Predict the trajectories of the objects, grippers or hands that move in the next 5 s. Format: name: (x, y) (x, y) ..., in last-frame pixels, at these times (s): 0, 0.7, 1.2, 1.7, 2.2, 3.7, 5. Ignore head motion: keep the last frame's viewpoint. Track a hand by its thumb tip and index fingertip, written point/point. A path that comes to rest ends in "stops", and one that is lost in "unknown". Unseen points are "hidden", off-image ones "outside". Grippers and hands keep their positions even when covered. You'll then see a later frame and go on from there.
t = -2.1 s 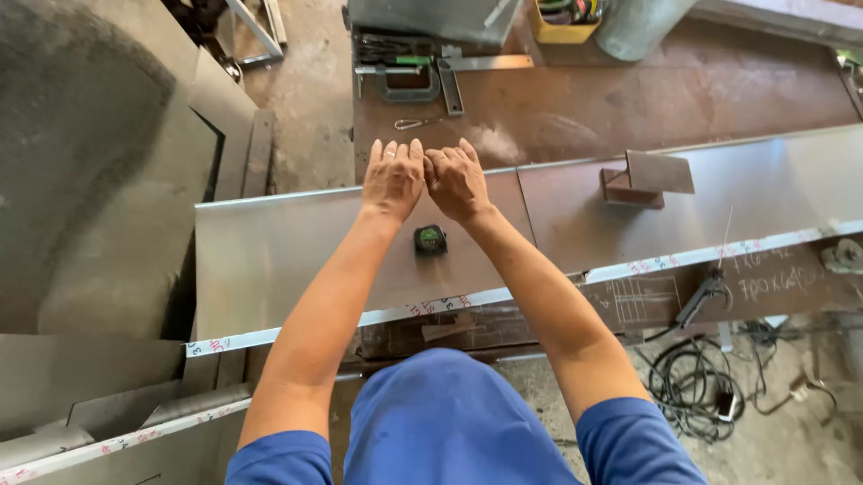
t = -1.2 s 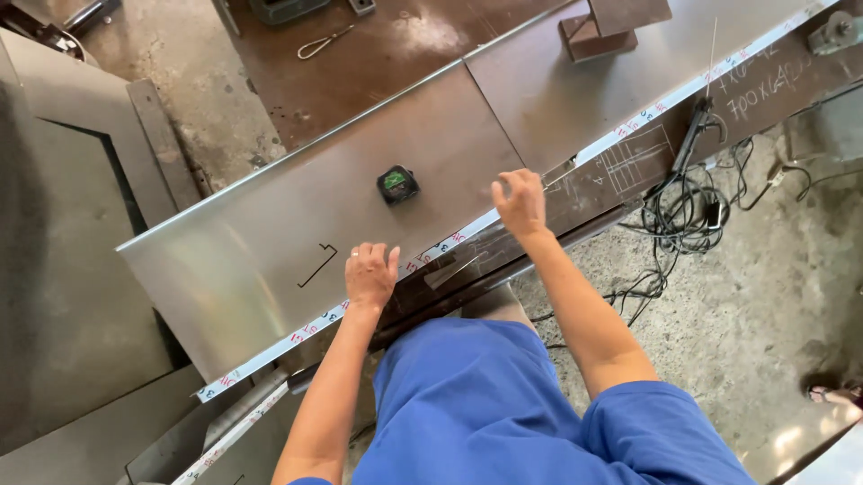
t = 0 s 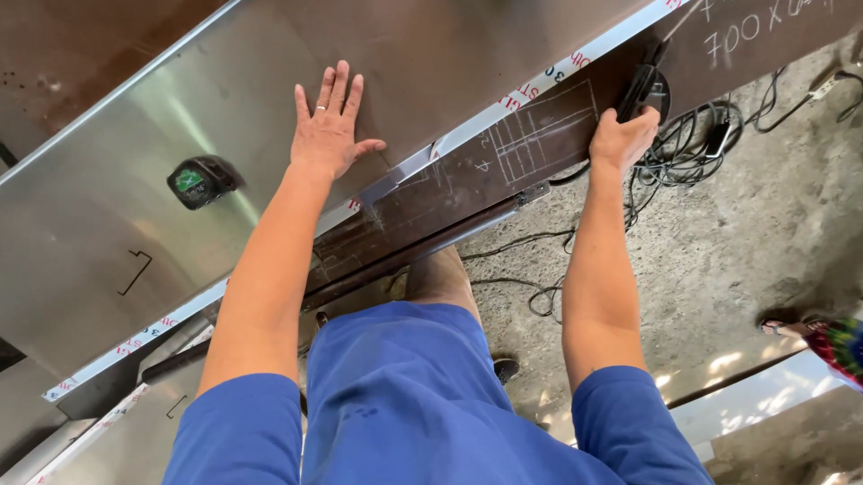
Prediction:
black welding electrode holder with rod: (639, 94) (492, 164) (563, 138) (551, 124) stops
shorter stainless steel panel with folded edges: (189, 216) (189, 216) (207, 188) (200, 191) (146, 191) (160, 150) (164, 146)
left hand: (384, 144)/(356, 73) (407, 136)/(377, 70) (408, 173)/(409, 135) (413, 165)/(407, 129) (337, 77)/(285, 4) outside outside
right hand: (610, 107)/(641, 107) (475, 177)/(477, 174) (543, 139)/(564, 149) (525, 140)/(566, 135) outside (336, 49)/outside (406, 157)/(405, 126)

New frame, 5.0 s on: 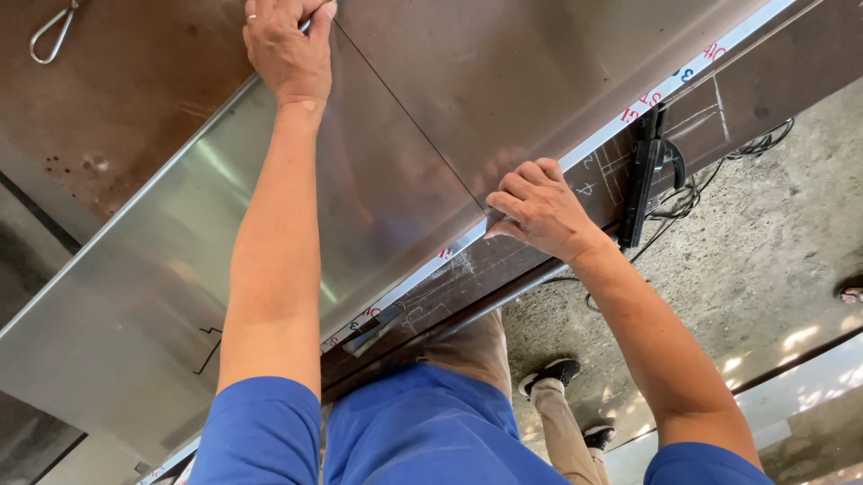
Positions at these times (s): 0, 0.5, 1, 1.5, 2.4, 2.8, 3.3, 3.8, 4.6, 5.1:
shorter stainless steel panel with folded edges: (243, 249) (240, 253) (238, 246) (242, 259) (258, 274) (259, 279) (271, 276) (265, 265) (269, 258) (258, 261)
left hand: (331, 3)/(319, 12) (333, 3)/(320, 13) (333, 1)/(321, 10) (404, 61)/(370, 11) (486, 225)/(476, 202) (487, 210)/(487, 188) (504, 221)/(488, 190) (503, 209)/(491, 158) (499, 198)/(491, 161) (501, 192)/(487, 183)
right hand: (491, 233)/(490, 203) (490, 233)/(489, 203) (492, 235)/(492, 206) (493, 229)/(494, 203) (509, 211)/(496, 188) (553, 173)/(584, 156) (538, 147)/(549, 139) (539, 150)/(541, 152) (478, 227)/(518, 190) (534, 164)/(568, 132)

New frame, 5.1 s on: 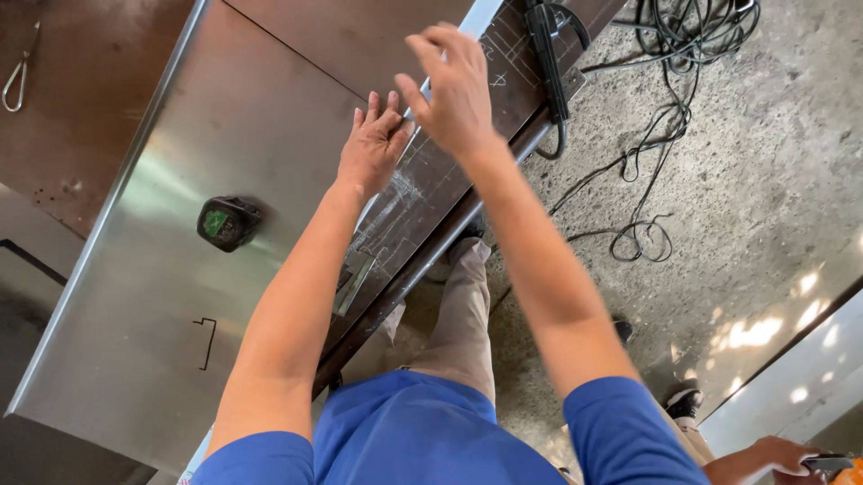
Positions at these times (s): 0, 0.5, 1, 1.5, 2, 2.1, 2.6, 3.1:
shorter stainless steel panel with folded edges: (216, 240) (212, 231) (213, 235) (215, 239) (214, 242) (214, 242) (222, 238) (248, 231)
left hand: (410, 128)/(403, 129) (409, 126)/(398, 133) (410, 126)/(404, 120) (410, 123)/(403, 124) (408, 125)/(402, 123) (409, 126)/(403, 121) (408, 122)/(403, 121) (422, 118)/(413, 101)
right hand: (402, 78)/(414, 37) (422, 105)/(429, 88) (419, 111)/(422, 89) (403, 172)/(420, 131) (416, 180)/(417, 135) (420, 171)/(419, 129) (417, 132)/(410, 94) (493, 158)/(503, 142)

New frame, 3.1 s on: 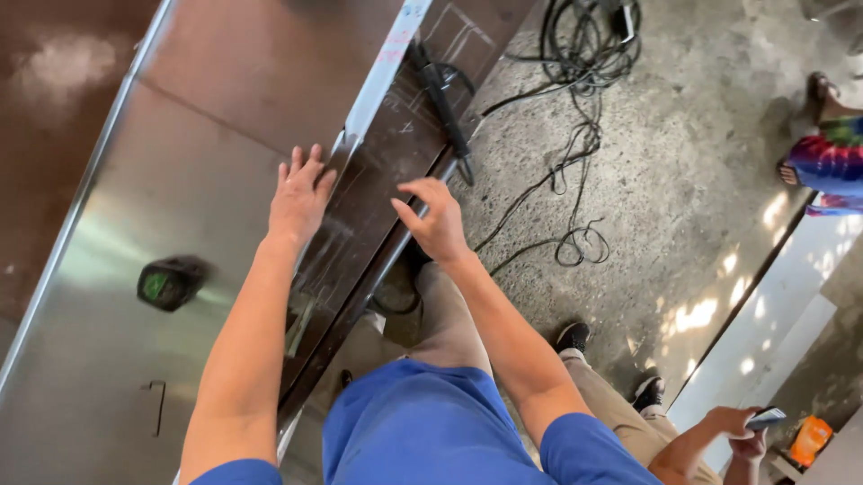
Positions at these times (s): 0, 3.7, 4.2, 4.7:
left hand: (332, 173)/(324, 158) outside unknown

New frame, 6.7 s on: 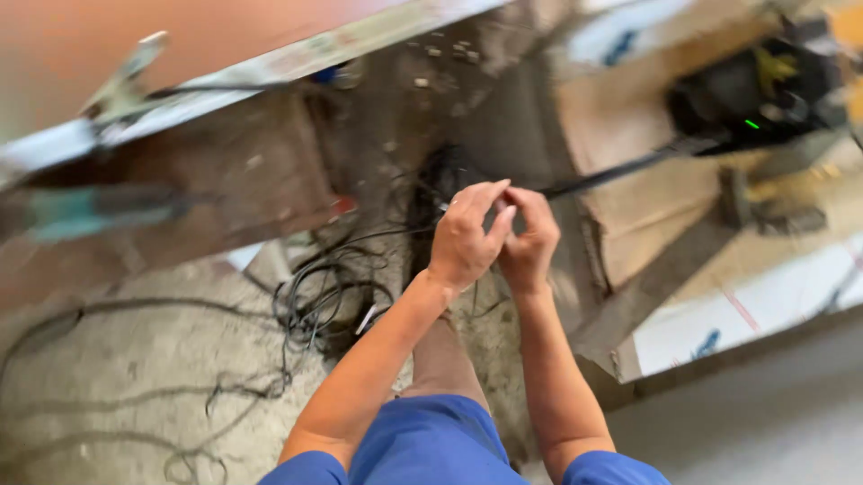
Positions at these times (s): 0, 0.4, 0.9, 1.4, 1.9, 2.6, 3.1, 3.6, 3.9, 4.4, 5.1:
black welding electrode holder with rod: hidden outside outside outside outside outside outside outside outside outside (65, 310)
left hand: (510, 212)/(505, 182) (354, 293)/(339, 276) (197, 406)/(179, 396) outside outside outside outside outside outside outside outside
right hand: (502, 205)/(507, 190) (357, 284)/(348, 274) (210, 382)/(198, 381) (51, 358)/(66, 345) (65, 343)/(82, 341) (40, 391)/(39, 385) outside outside outside outside (85, 283)/(112, 303)

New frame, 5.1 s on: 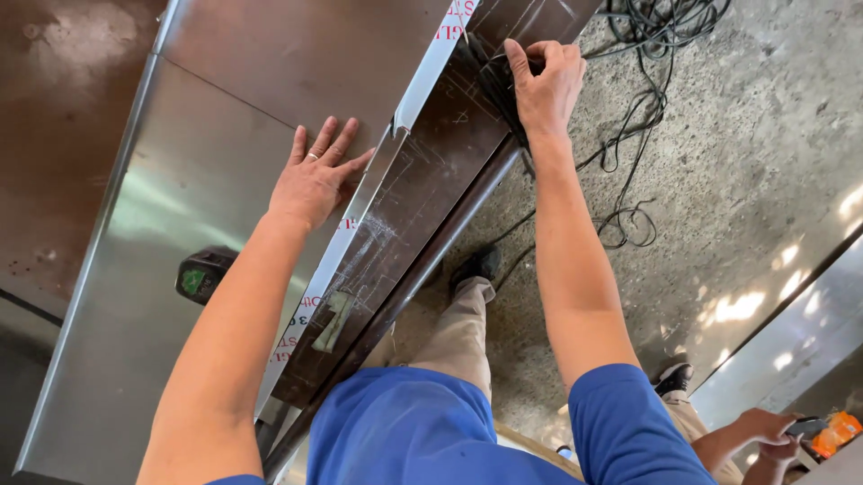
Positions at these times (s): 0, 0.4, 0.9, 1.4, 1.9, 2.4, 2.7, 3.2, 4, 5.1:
black welding electrode holder with rod: (504, 89) (498, 95) (502, 119) (502, 119) (502, 119) (502, 119) (502, 119) (502, 119) (502, 119) (497, 142)
shorter stainless steel panel with folded edges: (202, 283) (198, 284) (198, 282) (197, 288) (202, 290) (200, 288) (203, 287) (202, 288) (207, 295) (203, 315)
left hand: (350, 186)/(373, 150) (352, 188)/(371, 153) (352, 192)/(376, 151) (352, 189)/(376, 151) (356, 182)/(376, 157) (366, 183)/(365, 172) (366, 181)/(363, 172) (366, 180)/(364, 172) (375, 178)/(365, 166) (472, 142)/(484, 115)
right hand: (508, 45)/(532, 55) (516, 73)/(549, 70) (390, 222)/(406, 181) (373, 233)/(385, 189) (356, 212)/(386, 180) (360, 212)/(383, 177) (363, 216)/(385, 181) (362, 223)/(381, 188) (398, 243)/(406, 233) (540, 155)/(539, 135)

